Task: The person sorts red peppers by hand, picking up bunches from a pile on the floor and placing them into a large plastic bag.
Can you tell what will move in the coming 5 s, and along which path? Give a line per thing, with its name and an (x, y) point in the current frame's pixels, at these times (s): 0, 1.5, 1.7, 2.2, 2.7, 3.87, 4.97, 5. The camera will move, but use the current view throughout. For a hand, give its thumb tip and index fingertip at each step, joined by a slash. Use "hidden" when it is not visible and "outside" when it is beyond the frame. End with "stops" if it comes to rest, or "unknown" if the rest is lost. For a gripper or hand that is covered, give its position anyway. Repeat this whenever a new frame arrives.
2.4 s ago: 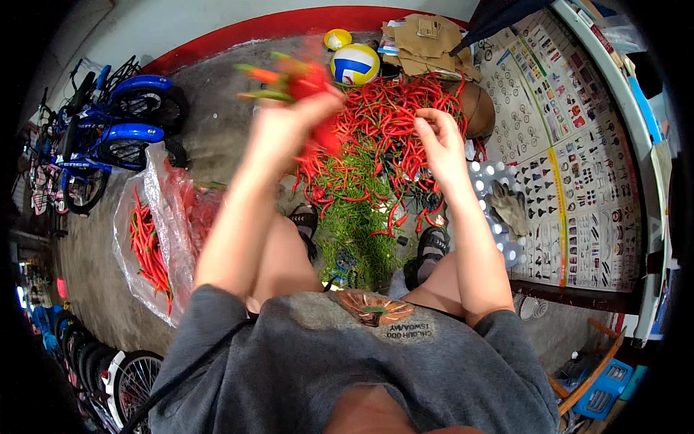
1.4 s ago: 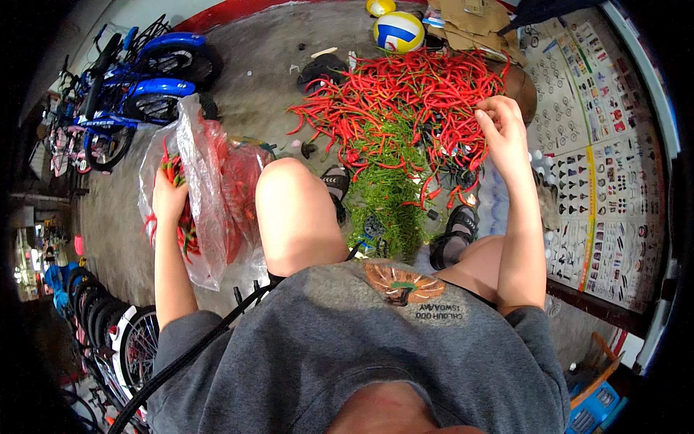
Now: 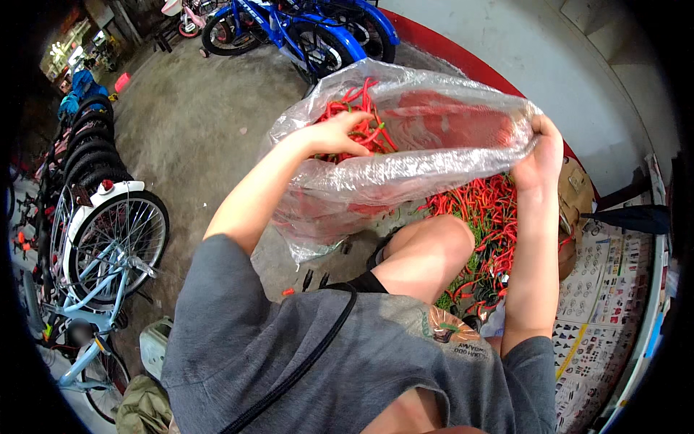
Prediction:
clear plastic bag: (401, 157) (347, 130) stops
bunch of red and orange peppers: hidden hidden hidden hidden hidden (531, 191) (527, 178) (527, 181)
left hand: (365, 152)/(371, 119) (517, 200)/(520, 190) (483, 189)/(478, 180) (459, 200)/(478, 183) (461, 221)/(481, 200) (538, 191)/(538, 181) (531, 170)/(534, 176) (533, 172)/(535, 178)
right hand: (528, 114)/(522, 104) (535, 272)/(532, 266) (527, 298)/(535, 286) (540, 318)/(536, 324) (534, 314)/(536, 306) (549, 251)/(543, 247) (586, 265)/(577, 261) (580, 259)/(571, 255)

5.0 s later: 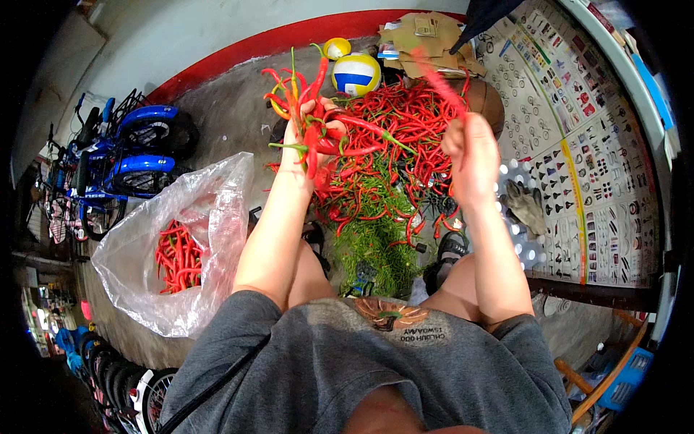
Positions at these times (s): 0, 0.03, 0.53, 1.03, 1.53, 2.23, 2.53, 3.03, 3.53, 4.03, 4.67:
bunch of red and orange peppers: (312, 114) (315, 117) (363, 121) (389, 136) (388, 138) (382, 135) (377, 134) (375, 132) (389, 160) (381, 158) (392, 163)
left hand: (308, 103)/(318, 103) (311, 103)/(321, 103) (367, 122)/(377, 125) (399, 162)/(395, 126) (389, 157)/(382, 119) (388, 148)/(377, 114) (382, 147)/(371, 112) (386, 147)/(386, 124) (404, 178)/(410, 141) (391, 171)/(391, 131) (403, 178)/(402, 140)
right hand: (471, 116)/(455, 124) (456, 118)/(443, 124) (390, 156)/(401, 151) (415, 122)/(415, 125) (423, 135)/(426, 138) (405, 149)/(409, 157) (399, 161)/(396, 171) (443, 125)/(438, 124) (431, 125)/(422, 134) (432, 148)/(434, 146) (437, 127)/(435, 131)

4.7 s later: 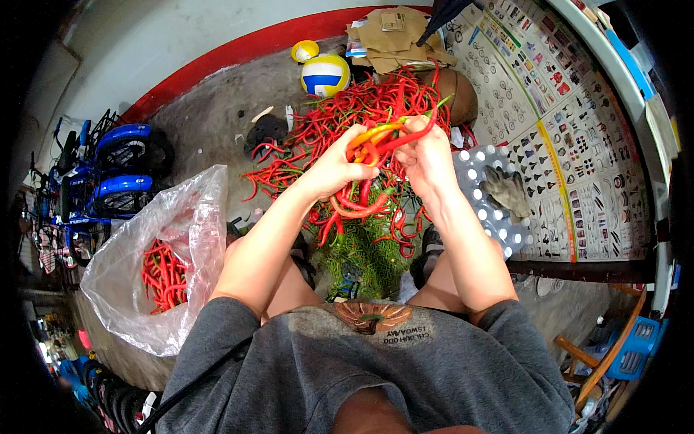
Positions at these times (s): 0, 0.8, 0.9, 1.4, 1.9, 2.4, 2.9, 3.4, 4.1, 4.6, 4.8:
bunch of red and orange peppers: (365, 159) (354, 156) (356, 162) (373, 185) (377, 190) (380, 209) (377, 212) (381, 198) (373, 199) (377, 217) (388, 237)
left hand: (377, 173)/(374, 136) (361, 176)/(365, 134) (369, 178)/(372, 135) (355, 189)/(373, 164) (363, 190)/(372, 167) (372, 208)/(386, 194) (372, 204)/(383, 201) (366, 190)/(382, 178) (365, 192)/(373, 186) (373, 216)/(382, 215) (387, 238)/(396, 240)
right hand: (408, 119)/(406, 123) (431, 116)/(434, 113) (431, 108)/(430, 112) (394, 157)/(390, 146) (393, 163)/(394, 162) (379, 162)/(380, 152) (399, 134)/(391, 137) (408, 136)/(406, 137) (388, 161)/(394, 163) (407, 137)/(393, 109) (397, 140)/(380, 126)

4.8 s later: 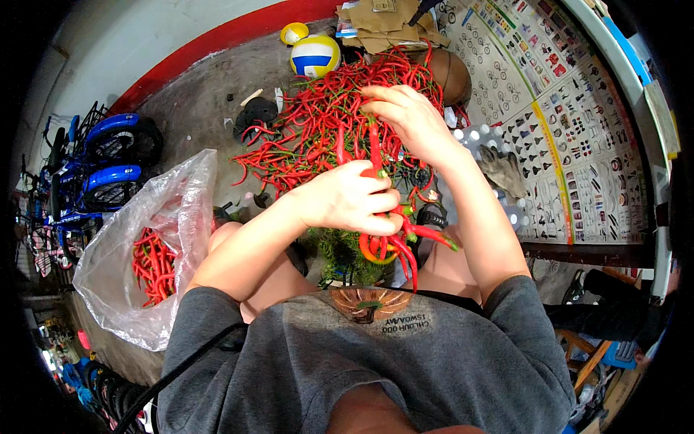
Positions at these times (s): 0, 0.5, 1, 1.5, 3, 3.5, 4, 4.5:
bunch of red and orange peppers: (382, 215) (375, 213) (262, 97) (281, 83) (311, 88) (319, 87) (341, 101) (307, 94)
left hand: (381, 216)/(391, 218) (373, 214)/(382, 214) (265, 81)/(275, 82) (296, 76)/(295, 73) (328, 91)/(317, 78) (334, 88)/(320, 75) (349, 109)/(359, 106) (323, 96)/(304, 79)
right hand: (389, 116)/(372, 101) (378, 106)/(375, 106) (406, 84)/(406, 102) (357, 130)/(357, 141) (355, 133)/(362, 123) (354, 142)/(355, 136) (347, 164)/(349, 155) (350, 121)/(345, 121)

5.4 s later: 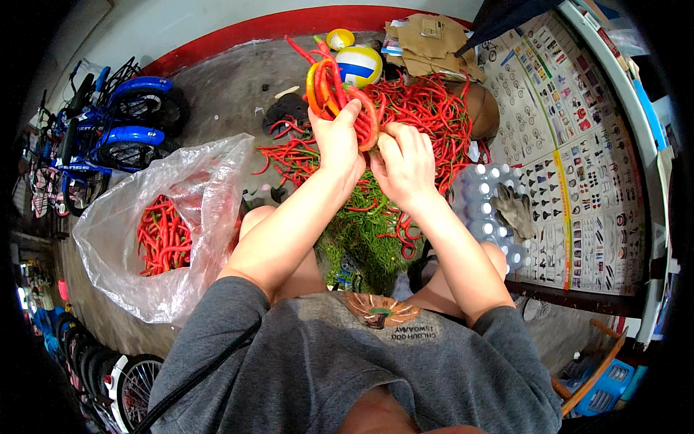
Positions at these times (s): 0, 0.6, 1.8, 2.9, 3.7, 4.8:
bunch of red and orange peppers: (338, 95) (327, 97) (379, 108) (394, 134) (276, 90) (161, 250)
single red pepper: hidden hidden hidden hidden (480, 108) (473, 122)
left hand: (355, 102)/(338, 88) (345, 97)/(329, 88) (386, 122)/(369, 97) (401, 145)/(392, 115) (294, 95)/(303, 72) (146, 247)/(149, 231)
right hand: (375, 154)/(378, 137) (386, 155)/(392, 147) (386, 133)/(386, 126) (433, 98)/(431, 103) (513, 110)/(508, 112) (504, 111)/(500, 114)

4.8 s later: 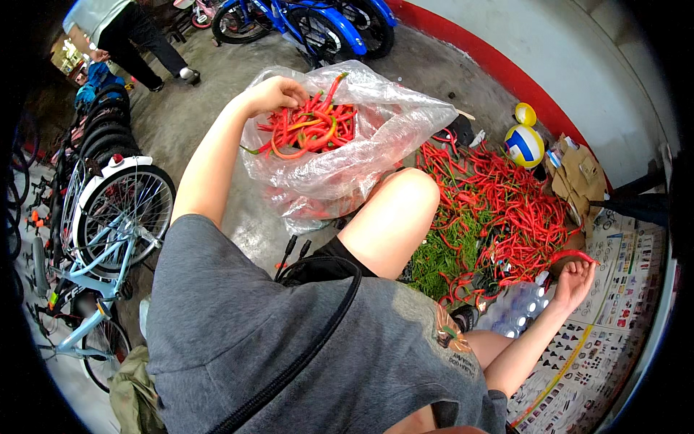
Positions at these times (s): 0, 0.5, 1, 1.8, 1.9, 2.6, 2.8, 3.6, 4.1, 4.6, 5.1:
single red pepper: (573, 255) (575, 258) (575, 256) (566, 256) (565, 256) (529, 237) (531, 237) (539, 244) (534, 251) (522, 254) (515, 256)
curved orange-red pepper: hidden hidden hidden (413, 55) (447, 71) (544, 210) (541, 216) (543, 221) (554, 227) (540, 222) (579, 219)
left hand: (291, 106)/(305, 99) (302, 141)/(310, 134) (292, 127)/(298, 121) (395, 58)/(404, 56) (425, 66)/(434, 64) (525, 208)/(531, 208) (527, 213)/(534, 210) (523, 221)/(530, 218) (528, 226)/(524, 218) (525, 219)/(522, 214) (538, 216)/(537, 226)
right hand: (594, 265)/(590, 265) (596, 267)/(592, 267) (595, 266)/(592, 263) (579, 250)/(576, 235) (578, 248)/(575, 233) (544, 229)/(543, 217) (527, 230)/(536, 221) (541, 236)/(543, 221) (537, 236)/(542, 232) (524, 241)/(533, 233) (562, 239)/(556, 233)

